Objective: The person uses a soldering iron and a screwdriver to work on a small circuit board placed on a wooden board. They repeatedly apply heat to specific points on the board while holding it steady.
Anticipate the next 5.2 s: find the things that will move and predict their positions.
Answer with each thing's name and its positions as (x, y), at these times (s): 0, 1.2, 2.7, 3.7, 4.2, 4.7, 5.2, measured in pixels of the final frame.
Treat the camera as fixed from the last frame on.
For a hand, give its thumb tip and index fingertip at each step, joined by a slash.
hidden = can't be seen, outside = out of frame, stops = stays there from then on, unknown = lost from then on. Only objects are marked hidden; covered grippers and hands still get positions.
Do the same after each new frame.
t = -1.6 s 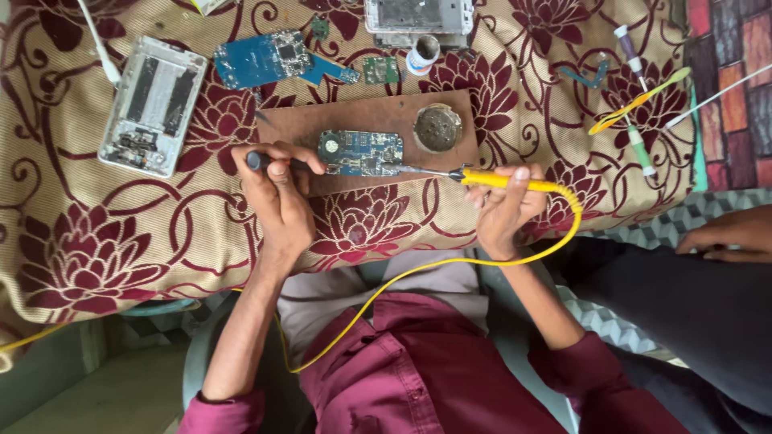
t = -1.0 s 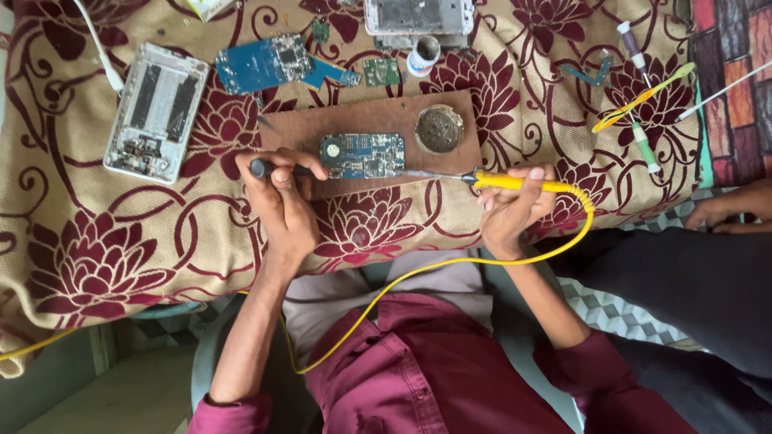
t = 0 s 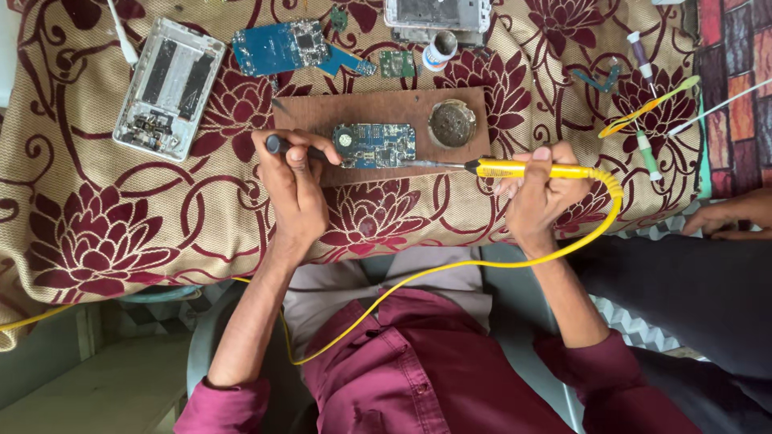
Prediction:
yellow soldering iron: (499, 169) (498, 186) (501, 185) (460, 162) stops
right hand: (542, 152)/(524, 168) (536, 173)/(526, 198) (537, 170)/(519, 182) (490, 169)/(481, 159) (486, 165)/(479, 158) (494, 158)/(482, 153) (493, 160)/(482, 159)

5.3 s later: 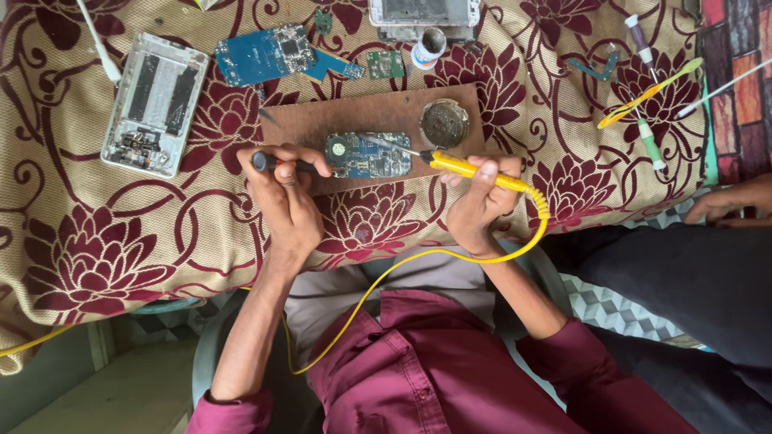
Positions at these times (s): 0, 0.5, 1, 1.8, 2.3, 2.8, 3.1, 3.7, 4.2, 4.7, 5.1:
yellow soldering iron: (454, 164) (457, 166) (459, 167) (468, 168) (469, 174) (474, 168) (476, 166) (470, 168) stops
right hand: (488, 163)/(478, 163) (495, 164)/(482, 163) (496, 162)/(483, 167) (508, 172)/(493, 168) (510, 176)/(494, 172) (517, 173)/(499, 168) (519, 173)/(501, 168) (513, 171)/(496, 169) (511, 173)/(494, 169) stops

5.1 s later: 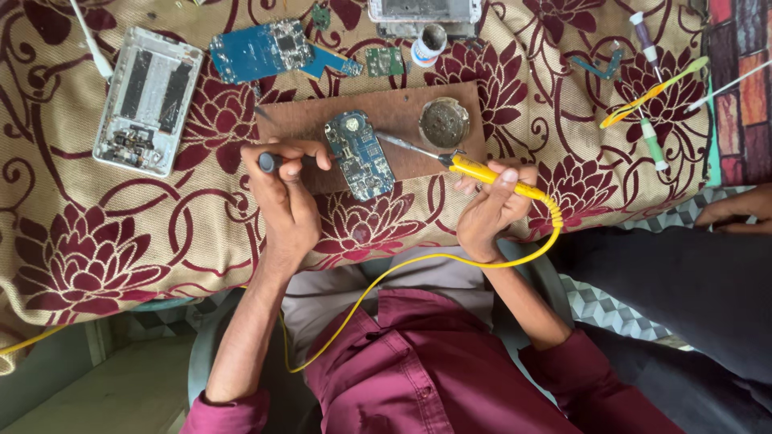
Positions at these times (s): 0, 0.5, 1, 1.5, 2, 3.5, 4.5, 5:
right hand: (510, 172)/(495, 169) (512, 177)/(497, 174) (509, 175)/(496, 172) (503, 178)/(492, 178) (516, 175)/(499, 173) (512, 177)/(496, 174) (501, 188)/(493, 172) (505, 186)/(492, 176)

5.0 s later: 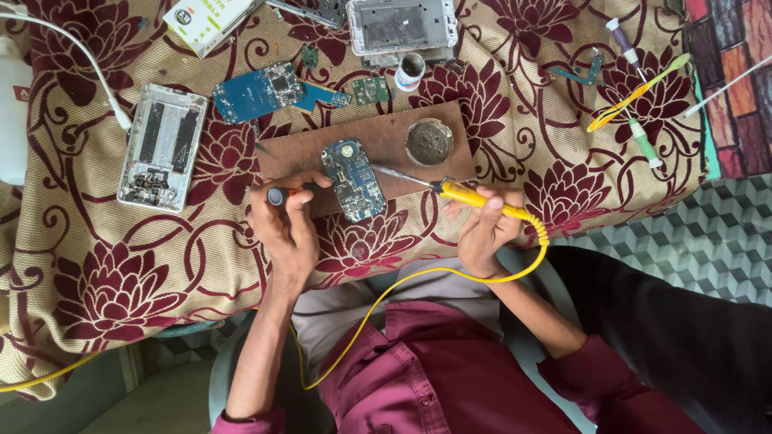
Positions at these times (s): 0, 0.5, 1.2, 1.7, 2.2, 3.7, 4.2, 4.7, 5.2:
yellow soldering iron: (461, 195) (458, 198) (457, 198) (462, 199) (460, 196) (453, 181) (452, 182) (467, 181) (470, 180)
black-handled screwdriver: (283, 195) (285, 197) (283, 194) (283, 196) (284, 194) (266, 177) stops
left hand: (297, 188)/(293, 189) (300, 188)/(293, 188) (297, 189)/(293, 191) (298, 190)/(296, 191) (297, 186)/(294, 188) (272, 178)/(276, 174) (279, 171)/(279, 171) stops
right hand: (496, 201)/(484, 192) (491, 202)/(482, 197) (488, 204)/(478, 199) (500, 202)/(487, 199) (496, 198)/(485, 195) (481, 185)/(473, 182) (487, 185)/(475, 183) (507, 180)/(486, 179) (510, 181)/(490, 179)

